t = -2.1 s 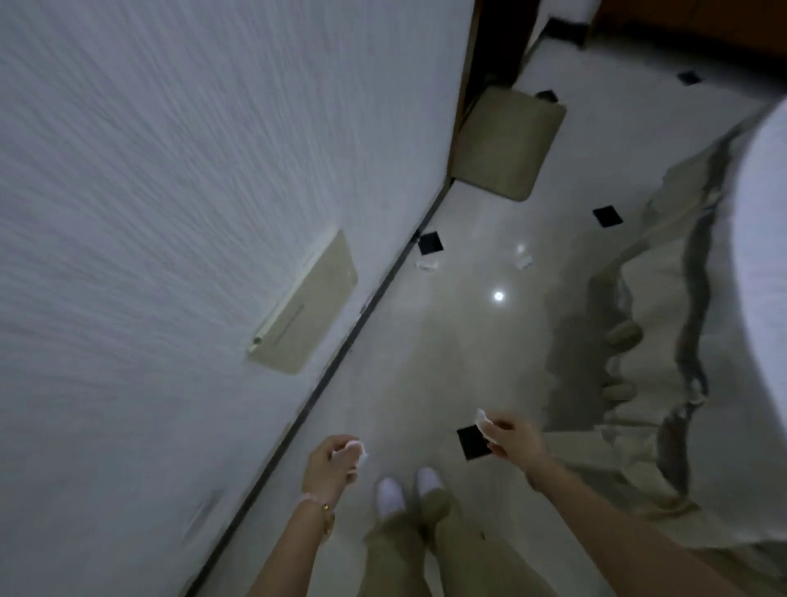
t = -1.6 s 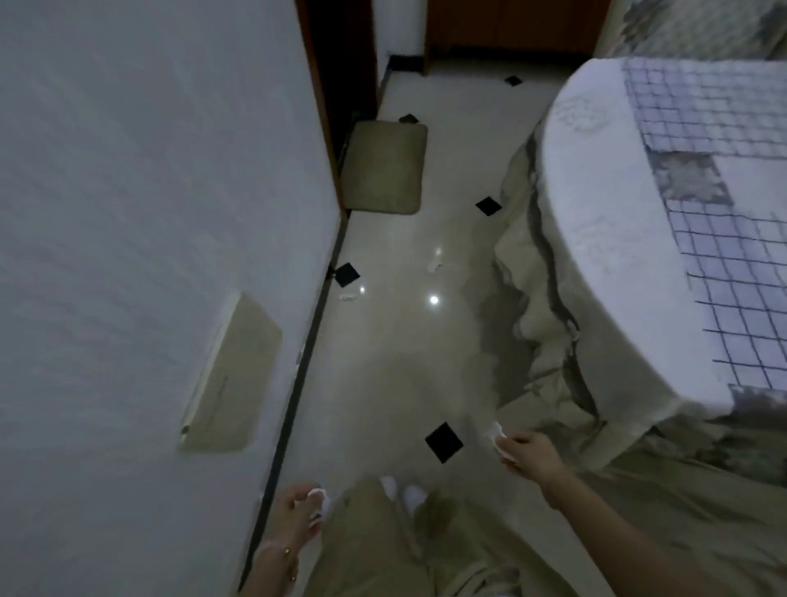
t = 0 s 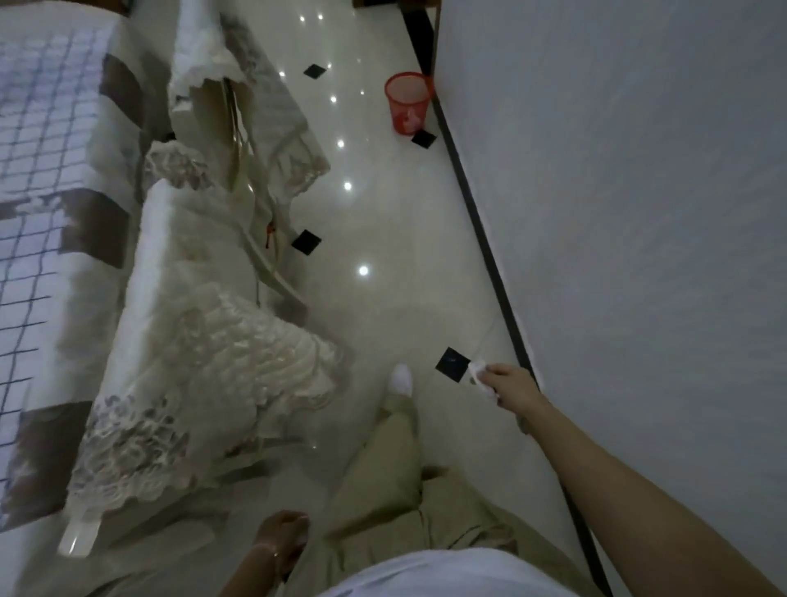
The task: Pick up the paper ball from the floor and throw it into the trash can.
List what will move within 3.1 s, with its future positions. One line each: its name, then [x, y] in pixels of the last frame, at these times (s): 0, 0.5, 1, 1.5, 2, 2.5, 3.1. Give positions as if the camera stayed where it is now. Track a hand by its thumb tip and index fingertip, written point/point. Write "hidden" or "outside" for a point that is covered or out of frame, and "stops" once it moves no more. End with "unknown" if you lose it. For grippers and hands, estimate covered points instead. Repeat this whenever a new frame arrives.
crumpled white paper ball: [351, 384] [399, 185] [399, 91] [370, 26] outside [404, 48] [390, 16]
crumpled white paper ball: [480, 375] [523, 262] [507, 103] [479, 32] [445, 16] [421, 57] hidden
left hand: [308, 527]/[310, 526] [399, 208]/[399, 205] [392, 133]/[394, 127] [366, 79]/[368, 68] [401, 15]/[404, 7] [403, 64]/[402, 72] [380, 54]/[384, 48]
right hand: [476, 371]/[471, 381] [518, 263]/[525, 264] [501, 102]/[508, 104] [476, 32]/[476, 34] [442, 14]/[440, 16] [421, 56]/[420, 67] [437, 42]/[436, 48]

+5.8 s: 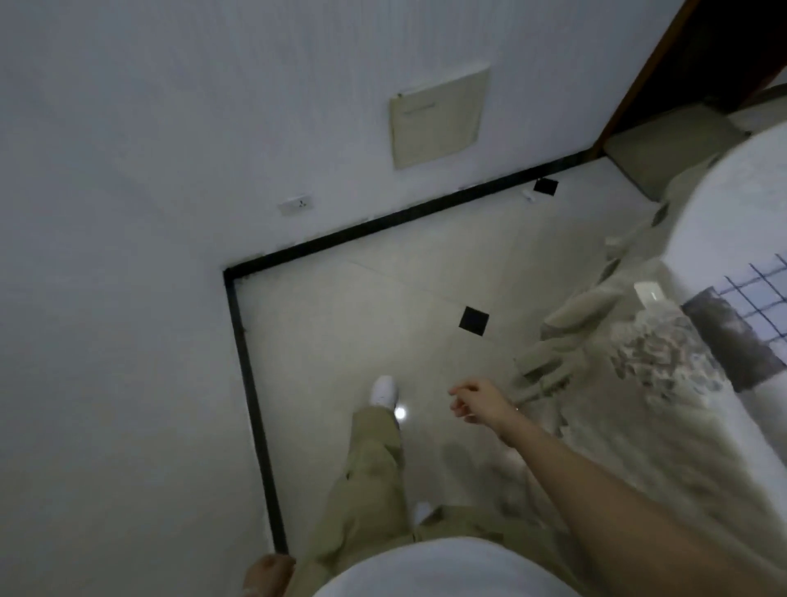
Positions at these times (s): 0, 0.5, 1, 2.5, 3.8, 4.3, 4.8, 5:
crumpled white paper ball: [528, 195] [528, 195] [528, 195] [529, 201] [632, 82] [656, 69] [671, 98] [637, 135]
crumpled white paper ball: hidden [616, 234] [616, 234] [611, 234] [704, 132] [726, 118] [543, 107] [503, 101]

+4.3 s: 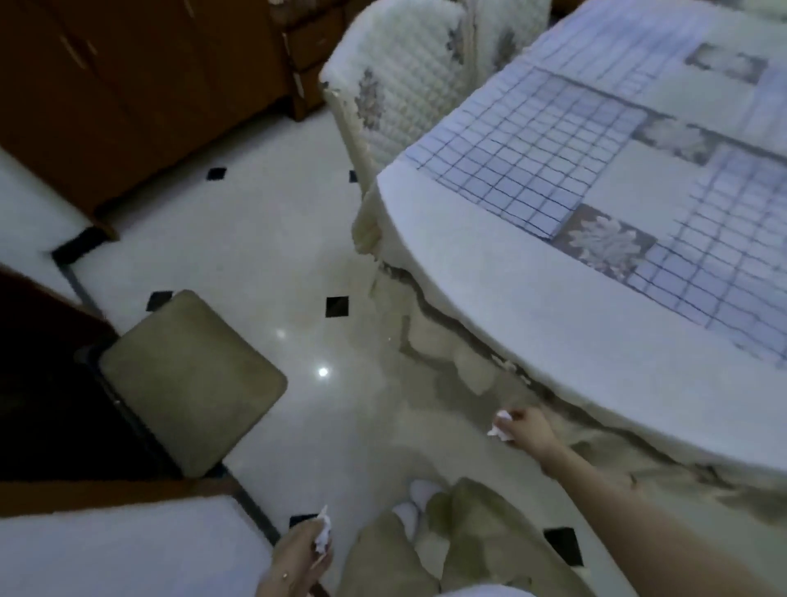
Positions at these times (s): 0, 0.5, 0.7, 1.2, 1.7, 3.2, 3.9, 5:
crumpled white paper ball: [322, 531] [442, 501] [580, 544] outside outside outside outside outside
crumpled white paper ball: [500, 426] outside outside outside outside outside outside hidden
left hand: [316, 528]/[319, 529] [453, 512]/[455, 516] [590, 549]/[595, 558] outside outside outside outside outside
right hand: [501, 424]/[498, 434] outside outside outside outside outside outside outside

